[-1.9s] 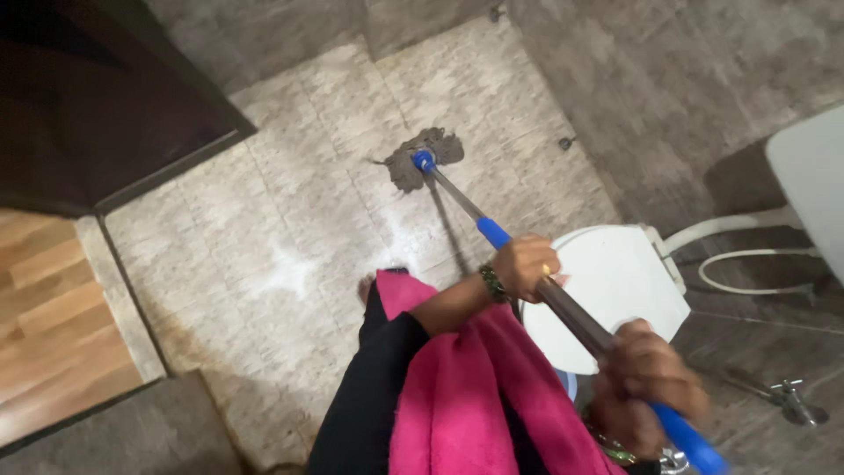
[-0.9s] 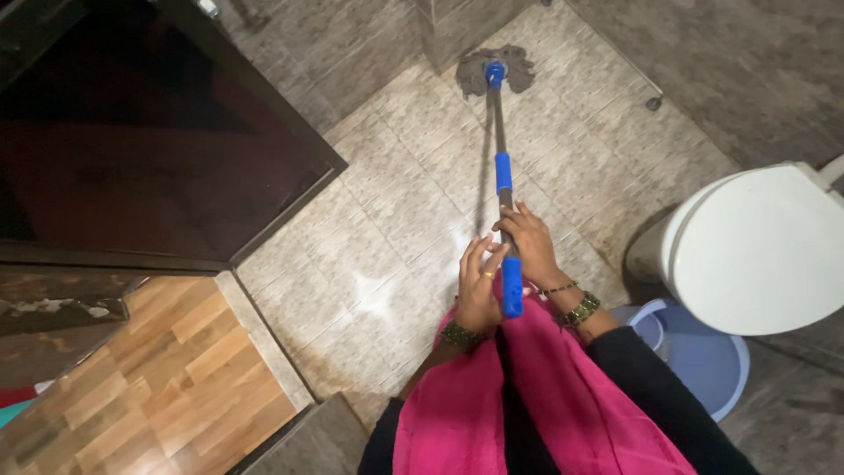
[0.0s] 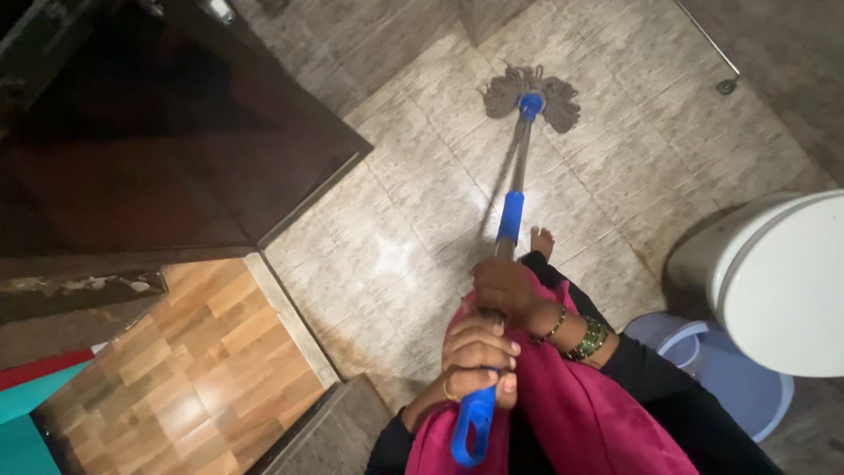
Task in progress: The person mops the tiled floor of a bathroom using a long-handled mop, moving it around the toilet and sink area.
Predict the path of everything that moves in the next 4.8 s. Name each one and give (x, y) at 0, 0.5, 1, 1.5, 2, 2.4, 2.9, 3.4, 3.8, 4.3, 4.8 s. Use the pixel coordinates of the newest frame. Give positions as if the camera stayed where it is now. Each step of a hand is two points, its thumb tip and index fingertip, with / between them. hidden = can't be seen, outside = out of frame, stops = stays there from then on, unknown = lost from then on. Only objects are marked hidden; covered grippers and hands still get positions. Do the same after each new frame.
long-handled mop with blue grips and grey head: (510, 216) (572, 90) (568, 100) (517, 261) (529, 228) (630, 83) (634, 52) (501, 178) (481, 198) (559, 98) (569, 78)
left hand: (517, 375)/(488, 377) (593, 203)/(584, 203) (588, 208)/(582, 203) (478, 438)/(460, 425) (485, 376)/(470, 369) (625, 193)/(621, 190) (626, 168)/(615, 153) (410, 323)/(420, 282) (381, 320)/(372, 305) (479, 168)/(471, 166) (500, 147)/(495, 139)
right hand: (474, 306)/(481, 302) (546, 171)/(556, 166) (541, 164)/(548, 150) (458, 321)/(477, 312) (476, 297)/(489, 293) (584, 151)/(594, 147) (581, 112)/(596, 106) (438, 226)/(452, 218) (412, 249)/(424, 250) (499, 148)/(508, 147) (508, 125)/(523, 125)

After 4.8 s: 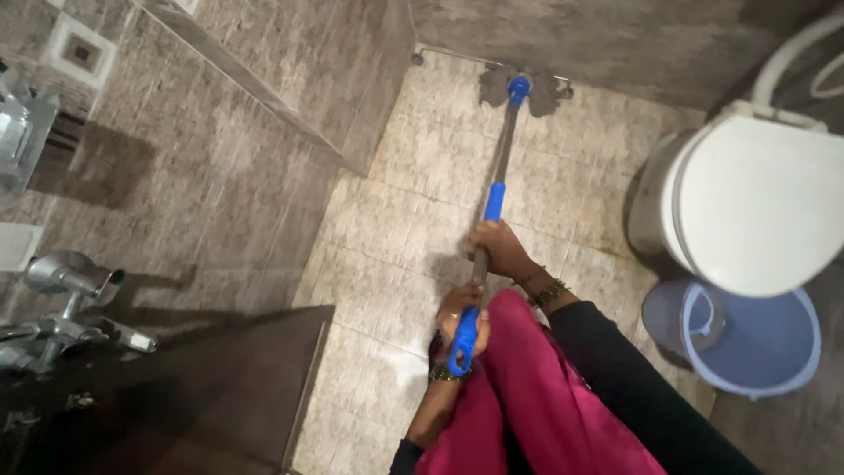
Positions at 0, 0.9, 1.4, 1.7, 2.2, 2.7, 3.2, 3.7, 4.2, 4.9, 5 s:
long-handled mop with blue grips and grey head: (494, 203) (403, 420) (513, 252) (587, 188) (551, 222) (374, 365) (423, 366) (441, 419) outside (456, 460) (471, 424)
left hand: (486, 307)/(477, 303) outside (453, 356)/(445, 350) (542, 276)/(537, 271) (494, 298)/(498, 289) outside (334, 468)/(324, 465) outside outside outside outside
right hand: (465, 257)/(478, 249) (343, 463)/(353, 456) (470, 302)/(470, 293) (550, 243)/(547, 235) (502, 257)/(515, 251) (310, 377)/(335, 369) (377, 384)/(387, 381) (391, 417)/(407, 419) outside (401, 471)/outside (417, 438)/(427, 444)

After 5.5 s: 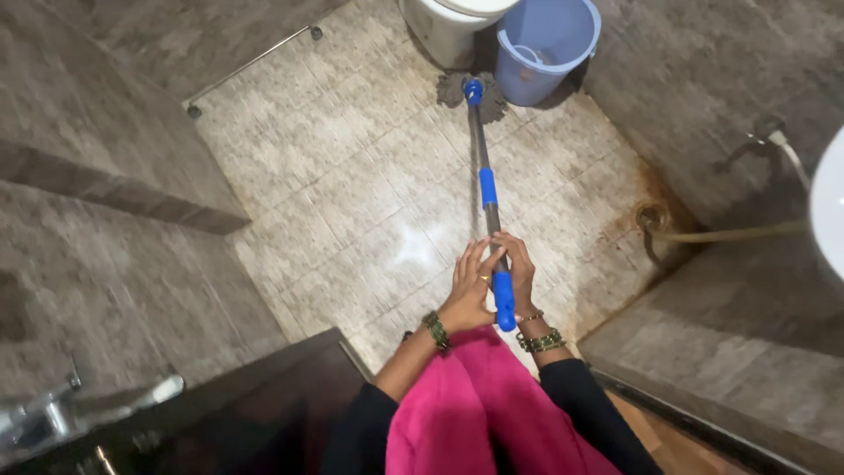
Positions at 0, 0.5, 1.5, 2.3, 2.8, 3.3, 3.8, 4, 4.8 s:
long-handled mop with blue grips and grey head: (488, 189) (546, 338) (468, 268) (431, 230) (481, 396) (438, 323) (368, 186) (365, 187) (526, 379)
left hand: (515, 319)/(501, 250) (577, 392)/(584, 359) (521, 307)/(511, 305) (463, 287)/(459, 259) (577, 471)/(565, 449) (519, 381)/(502, 369) (416, 222)/(411, 216) (407, 221)/(399, 216) (622, 409)/(613, 385)
right hand: (490, 257)/(494, 241) (610, 471)/(610, 450) (534, 386)/(547, 394) (452, 338)/(461, 317) outside (531, 443)/(534, 446) (409, 257)/(411, 255) (391, 262)/(392, 251) outside

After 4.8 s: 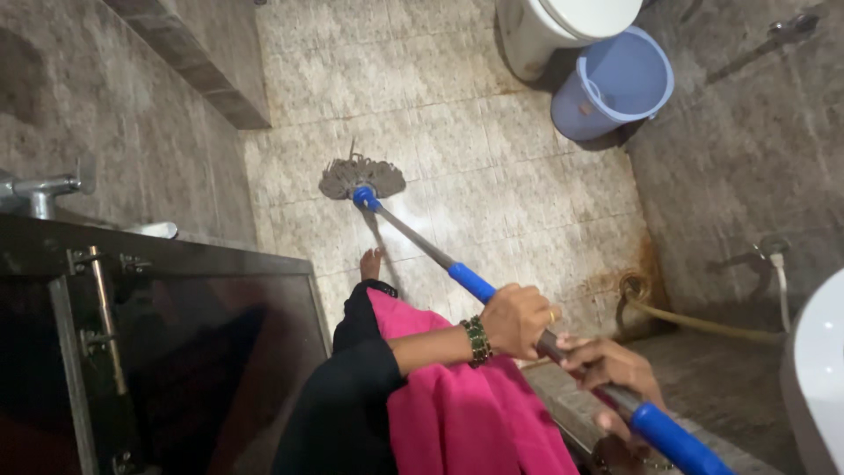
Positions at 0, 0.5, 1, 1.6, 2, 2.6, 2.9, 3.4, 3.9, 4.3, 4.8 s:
long-handled mop with blue grips and grey head: (472, 282) (433, 239) (381, 147) (316, 74) (329, 118) (405, 281) (419, 336) (333, 212) (271, 98) (300, 97) (404, 207)
left hand: (545, 344)/(546, 320) (513, 292)/(491, 286) (447, 195)/(432, 191) (353, 129)/(354, 127) (371, 161)/(370, 168) (474, 321)/(465, 313) (511, 384)/(489, 372) (397, 252)/(387, 248) (307, 148)/(304, 138) (347, 148)/(340, 133) (481, 260)/(456, 254)
right hand: (582, 402)/(582, 387) (522, 331)/(524, 339) (437, 217)/(442, 225) (326, 146)/(333, 121) (350, 190)/(352, 164) (477, 402)/(479, 381) outside (384, 324)/(398, 321) (273, 175)/(281, 173) (317, 174)/(325, 171) (456, 333)/(466, 300)

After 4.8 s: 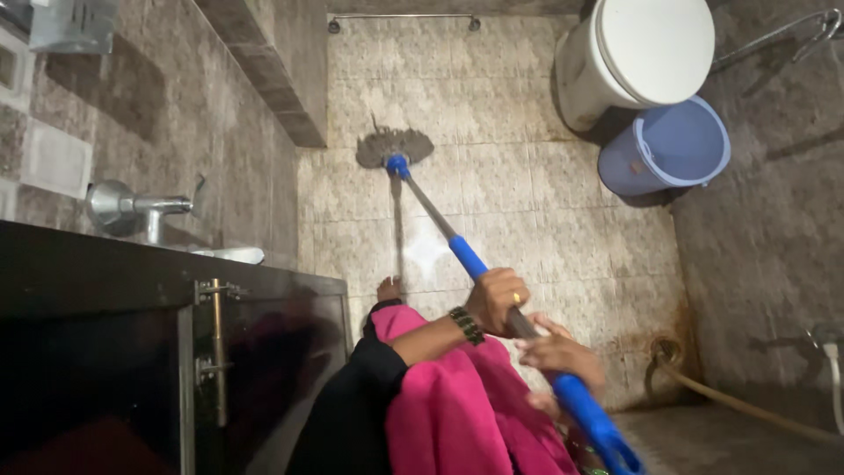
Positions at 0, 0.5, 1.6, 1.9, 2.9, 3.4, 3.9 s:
long-handled mop with blue grips and grey head: (468, 259) (476, 212) (358, 72) (390, 127) (462, 84) (435, 28) (459, 87)
left hand: (539, 314)/(513, 305) (550, 270)/(517, 267) (384, 143)/(384, 119) (434, 190)/(424, 163) (498, 144)/(498, 136) (450, 85)/(446, 77) (485, 143)/(479, 136)
right hand: (525, 395)/(533, 360) (594, 367)/(596, 358) (364, 159)/(373, 156) (411, 223)/(425, 222) (506, 164)/(514, 172) (433, 103)/(440, 105) (477, 168)/(483, 171)

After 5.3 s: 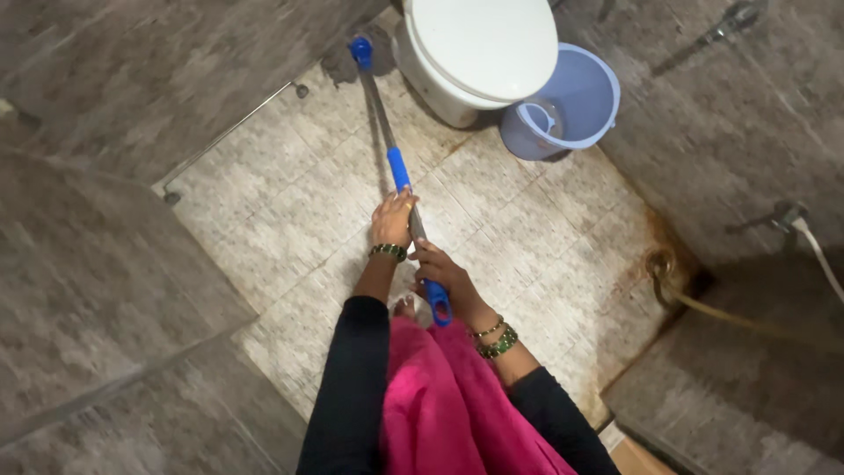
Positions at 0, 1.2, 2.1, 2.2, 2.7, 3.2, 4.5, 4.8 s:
long-handled mop with blue grips and grey head: (398, 170) (482, 448) (440, 249) (429, 262) (501, 243) (584, 215) (492, 408) (511, 380)
left hand: (413, 215)/(419, 197) outside (469, 325)/(485, 319) (452, 352)/(457, 352) (479, 321)/(491, 315) (555, 268)/(569, 258) (479, 467)/(476, 450) (487, 435)/(482, 422)
right hand: (414, 288)/(419, 279) outside (405, 458)/(418, 439) (356, 470)/(377, 460) (430, 369)/(432, 381) (546, 310)/(544, 318) outside outside

